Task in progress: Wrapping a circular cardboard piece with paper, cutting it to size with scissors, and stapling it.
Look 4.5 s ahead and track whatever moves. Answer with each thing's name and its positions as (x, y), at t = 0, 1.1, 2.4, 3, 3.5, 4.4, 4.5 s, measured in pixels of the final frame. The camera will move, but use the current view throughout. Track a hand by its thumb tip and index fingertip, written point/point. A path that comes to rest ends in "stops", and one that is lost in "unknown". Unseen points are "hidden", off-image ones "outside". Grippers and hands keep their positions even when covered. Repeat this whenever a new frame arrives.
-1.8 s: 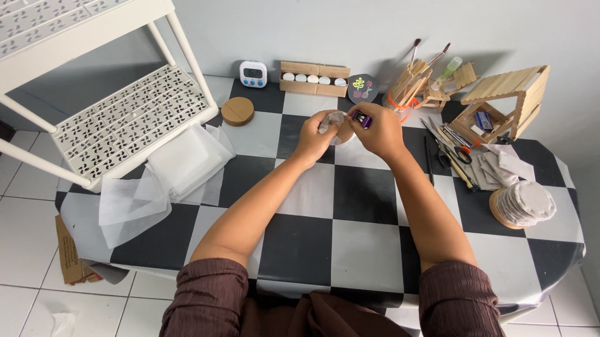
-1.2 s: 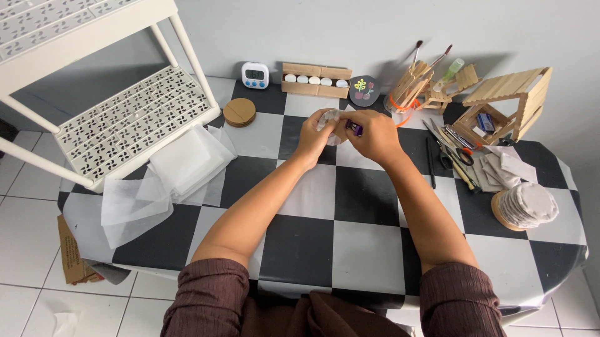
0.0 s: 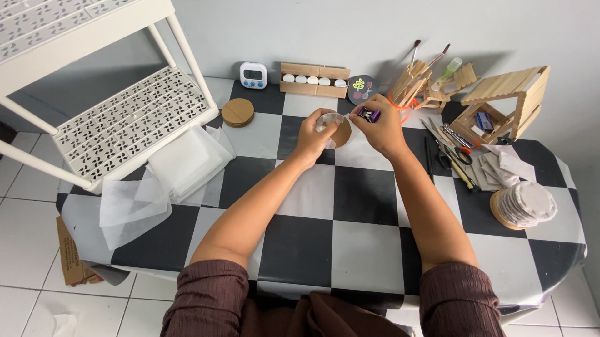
small purple stapler: (369, 114) (356, 122) (355, 125) (355, 129) (355, 130) (370, 111) (375, 111)
left hand: (339, 120)/(337, 117) (336, 119)/(334, 114) (346, 133)/(340, 122) (345, 134)/(343, 125) (342, 136)/(347, 125) (331, 124)/(337, 109) (332, 128)/(336, 109)
right hand: (352, 118)/(352, 114) (344, 124)/(340, 119) (356, 135)/(348, 116) (353, 137)/(345, 121) (354, 136)/(349, 122) (353, 125)/(353, 97) (359, 121)/(361, 103)

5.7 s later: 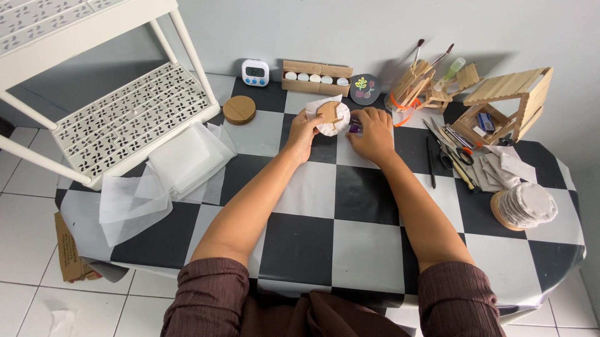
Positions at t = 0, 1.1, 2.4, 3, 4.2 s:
left hand: (325, 117)/(321, 108) (330, 121)/(326, 109) (332, 121)/(324, 112) (336, 122)/(328, 114) (340, 124)/(331, 116)
right hand: (350, 136)/(353, 116) (339, 129)/(341, 121) (339, 131)/(341, 128) (337, 130)/(341, 131) (337, 126)/(342, 132)

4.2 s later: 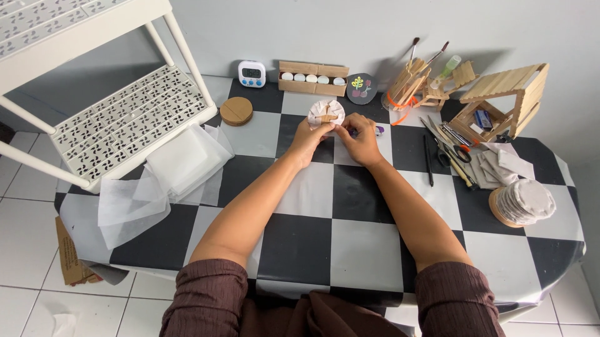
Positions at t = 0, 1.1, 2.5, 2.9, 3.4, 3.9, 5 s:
small purple stapler: (365, 131) (345, 123) (344, 124) (358, 133) (357, 134) (354, 134) (348, 137)
left hand: (338, 124)/(329, 116) (330, 116)/(320, 106) (331, 122)/(329, 108) (329, 116)/(322, 105) (335, 117)/(324, 108) (334, 122)/(323, 111) (336, 115)/(321, 106)
right hand: (335, 126)/(340, 132) (334, 127)/(337, 112) (344, 119)/(341, 125) (344, 127)/(345, 119) (339, 126)/(341, 120) (337, 127)/(341, 126) (332, 131)/(336, 129)

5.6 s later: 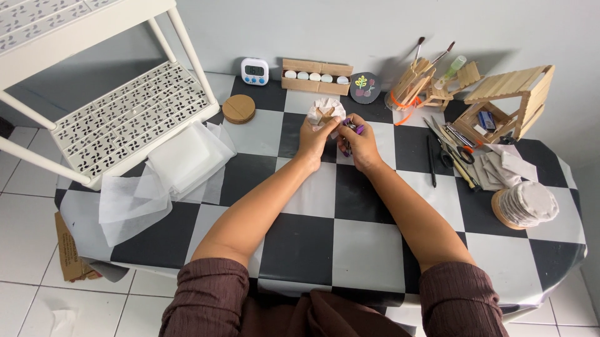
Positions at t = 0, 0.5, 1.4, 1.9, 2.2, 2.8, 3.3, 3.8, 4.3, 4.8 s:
left hand: (347, 116)/(331, 111) (346, 119)/(324, 106) (340, 130)/(344, 119) (343, 129)/(344, 117) (340, 130)/(342, 118) (342, 129)/(345, 117) (337, 125)/(338, 113) (340, 130)/(345, 119) stops
right hand: (337, 127)/(341, 127) (339, 128)/(345, 128) (341, 129)/(345, 128) (341, 126)/(345, 127) (343, 126)/(343, 127) (343, 125)/(343, 128) (345, 128)/(340, 115) (344, 126)/(339, 123) stops

